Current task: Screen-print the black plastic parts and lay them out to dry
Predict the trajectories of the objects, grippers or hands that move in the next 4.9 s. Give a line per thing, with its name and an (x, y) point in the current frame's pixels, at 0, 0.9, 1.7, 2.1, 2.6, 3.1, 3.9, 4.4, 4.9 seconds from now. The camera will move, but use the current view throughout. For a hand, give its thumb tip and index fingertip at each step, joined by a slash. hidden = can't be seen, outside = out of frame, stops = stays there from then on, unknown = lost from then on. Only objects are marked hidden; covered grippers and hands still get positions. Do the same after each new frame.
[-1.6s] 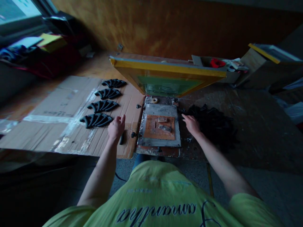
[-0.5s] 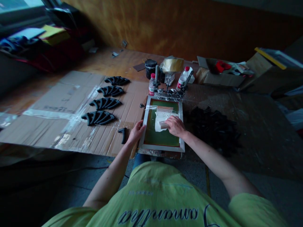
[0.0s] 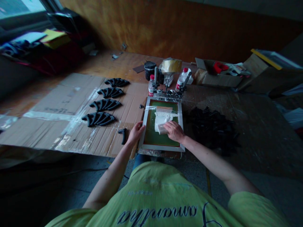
screen-printing frame with green mesh: (163, 125) (176, 80) (176, 80) (176, 80) (167, 118) (162, 124) (164, 124) (173, 81) (180, 80)
small squeegee: (163, 129) hidden hidden hidden (167, 98) (163, 122) (165, 106) hidden hidden
black T-shaped plastic part: hidden (163, 125) (116, 134) stops
black T-shaped plastic part: hidden hidden (197, 127) (163, 127) hidden hidden hidden (163, 124) (130, 128)
left hand: (146, 126)/(144, 123) (145, 97)/(148, 101) (119, 135)/(115, 139) (130, 107)/(131, 109) (137, 107)/(143, 112) (146, 126)/(143, 122) (145, 122)/(143, 118) (135, 82)/(143, 84) (135, 127)/(137, 133)
right hand: (168, 129)/(164, 129) (167, 125)/(169, 125) (200, 127)/(198, 126) (165, 126)/(164, 125) unknown

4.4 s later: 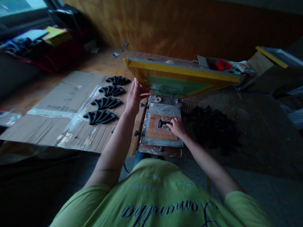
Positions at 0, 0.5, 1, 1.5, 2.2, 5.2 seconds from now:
screen-printing frame with green mesh: (174, 79) (180, 78) (180, 78) (177, 78) (163, 124) (178, 78)
black T-shaped plastic part: (163, 123) (131, 126) (122, 131) (108, 138) stops
black T-shaped plastic part: hidden hidden (190, 118) (163, 123) hidden (104, 140)
left hand: (135, 80)/(143, 83) (135, 126)/(137, 131) unknown
right hand: (168, 124)/(171, 124) (171, 124)/(170, 124) (185, 119)/(187, 117) (164, 123)/(168, 123) (165, 111)/(166, 104) (165, 125)/(160, 124)

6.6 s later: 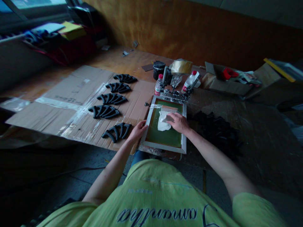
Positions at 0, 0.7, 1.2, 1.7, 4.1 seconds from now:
screen-printing frame with green mesh: (166, 124) (189, 81) (189, 81) (189, 81) (167, 125)
small squeegee: (169, 118) hidden hidden hidden (170, 110)
black T-shaped plastic part: hidden (166, 124) (122, 132) hidden (80, 127)
left hand: (148, 126)/(147, 122) (154, 99)/(157, 102) (121, 129)/(125, 133) unknown
right hand: (166, 122)/(165, 117) (170, 125)/(172, 126) (190, 129)/(188, 124) unknown

